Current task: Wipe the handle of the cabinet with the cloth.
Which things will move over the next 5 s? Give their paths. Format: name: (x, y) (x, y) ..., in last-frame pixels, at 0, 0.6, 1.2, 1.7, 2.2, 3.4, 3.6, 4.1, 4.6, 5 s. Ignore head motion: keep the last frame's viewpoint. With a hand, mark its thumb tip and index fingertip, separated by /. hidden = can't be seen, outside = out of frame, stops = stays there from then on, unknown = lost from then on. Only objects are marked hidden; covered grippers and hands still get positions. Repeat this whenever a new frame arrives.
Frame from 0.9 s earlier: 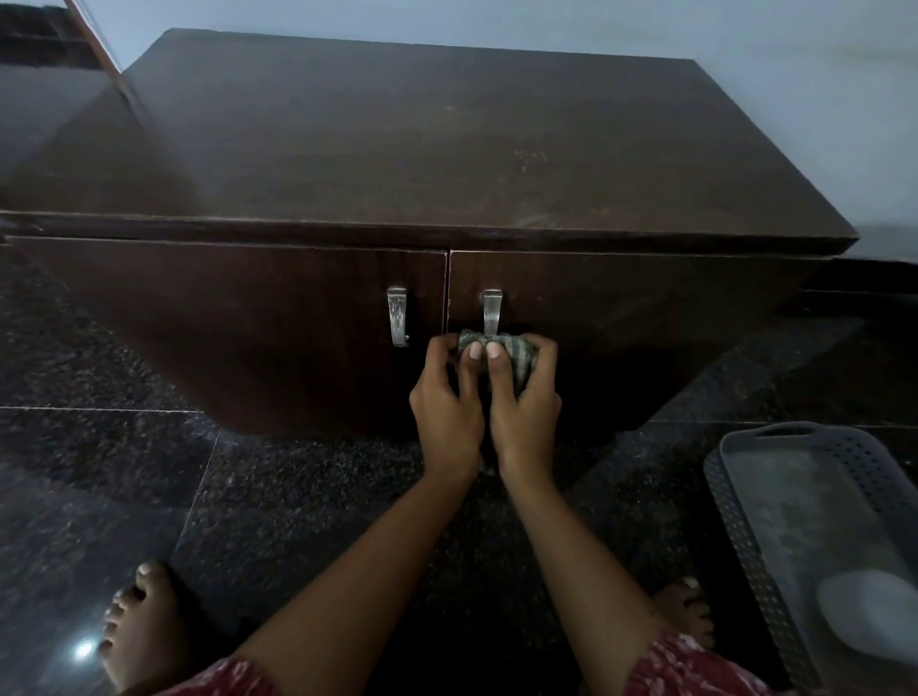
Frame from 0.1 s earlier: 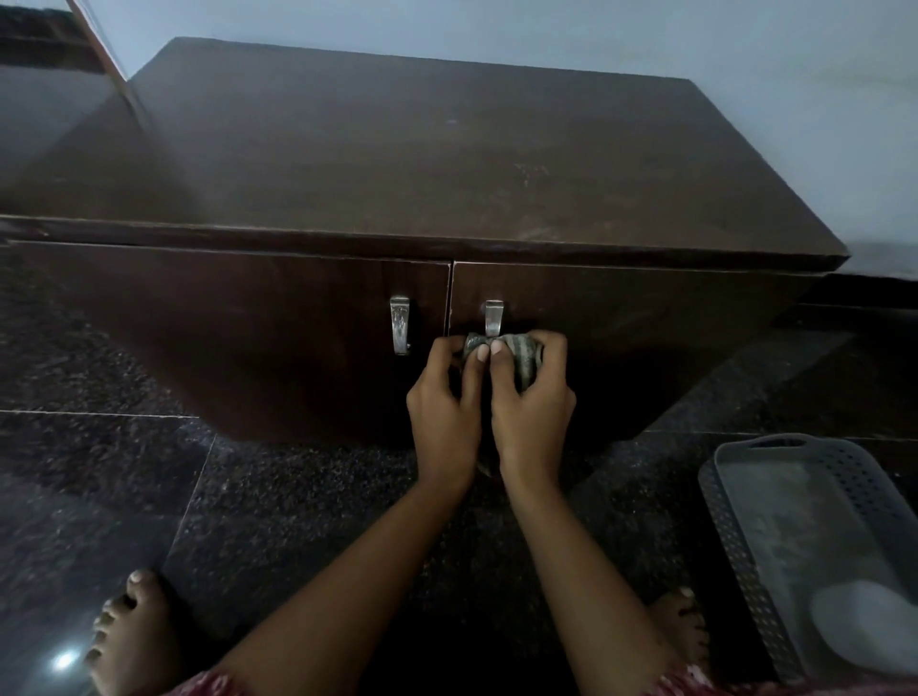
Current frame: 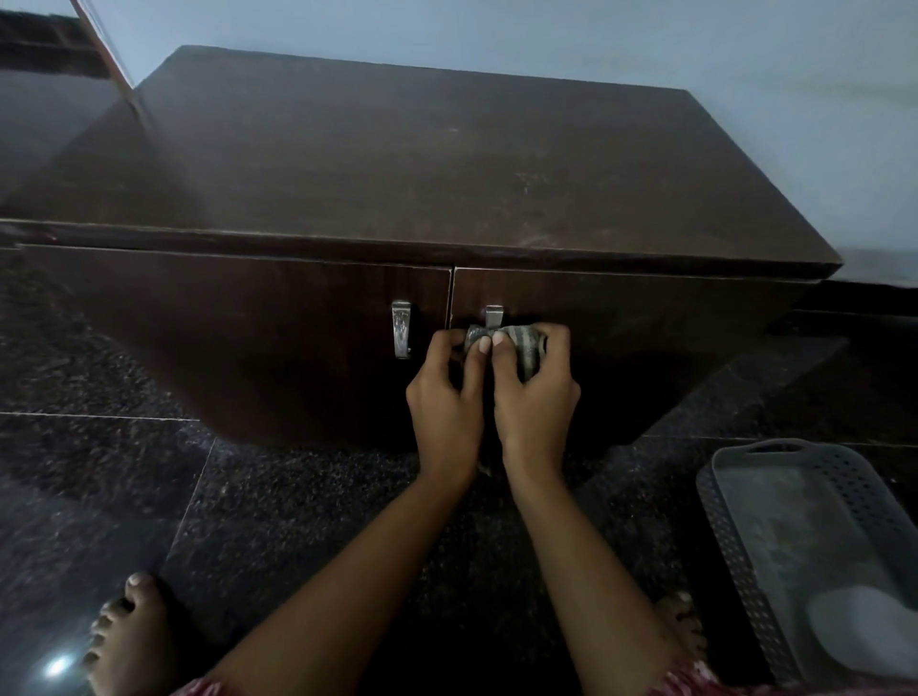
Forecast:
green checkered cloth: (508, 346) (508, 322) (505, 329) (500, 355) (498, 372) (413, 329) (411, 339) (409, 339) (409, 355) (410, 364)
left hand: (480, 338)/(480, 341) (482, 316)/(482, 324) (478, 321)/(479, 332) (477, 349)/(478, 352) (474, 364)/(475, 367) (379, 316)/(378, 325) (380, 329)/(380, 336) (382, 330)/(382, 330) (382, 349)/(381, 343) (384, 354)/(383, 351)
right hand: (505, 330)/(516, 328) (503, 305)/(518, 304) (502, 314)/(516, 316) (497, 341)/(513, 340) (496, 361)/(512, 358) (401, 309)/(430, 314) (399, 320)/(427, 324) (403, 330)/(423, 325) (406, 350)/(421, 344) (406, 353)/(420, 352)

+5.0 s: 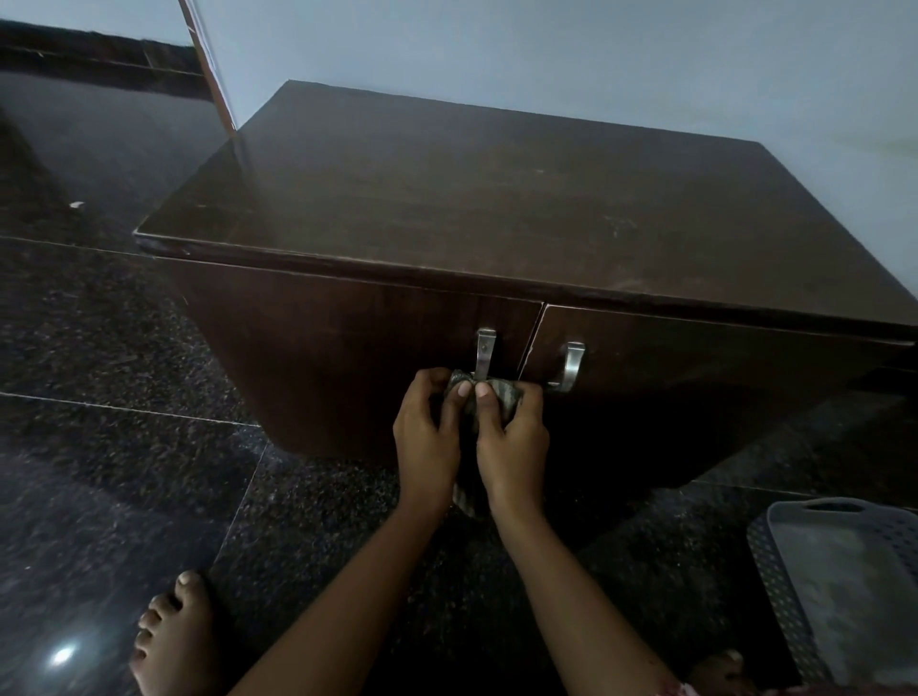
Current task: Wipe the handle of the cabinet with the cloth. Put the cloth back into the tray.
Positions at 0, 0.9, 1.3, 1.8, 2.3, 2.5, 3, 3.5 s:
green checkered cloth: (485, 392) (487, 395) (500, 411) (578, 387) (671, 504) (788, 554) (894, 585) (874, 602)
left hand: (462, 381)/(461, 378) (464, 380)/(461, 380) (481, 396)/(478, 397) (556, 364)/(548, 372) (690, 464)/(673, 471) (823, 520)/(795, 505) (900, 557)/(886, 543) (848, 576)/(857, 564)
right hand: (483, 381)/(493, 381) (485, 380)/(498, 380) (504, 400)/(514, 398) (577, 371)/(585, 376) (725, 446)/(701, 448) (838, 509)/(804, 498) outside (900, 622)/outside

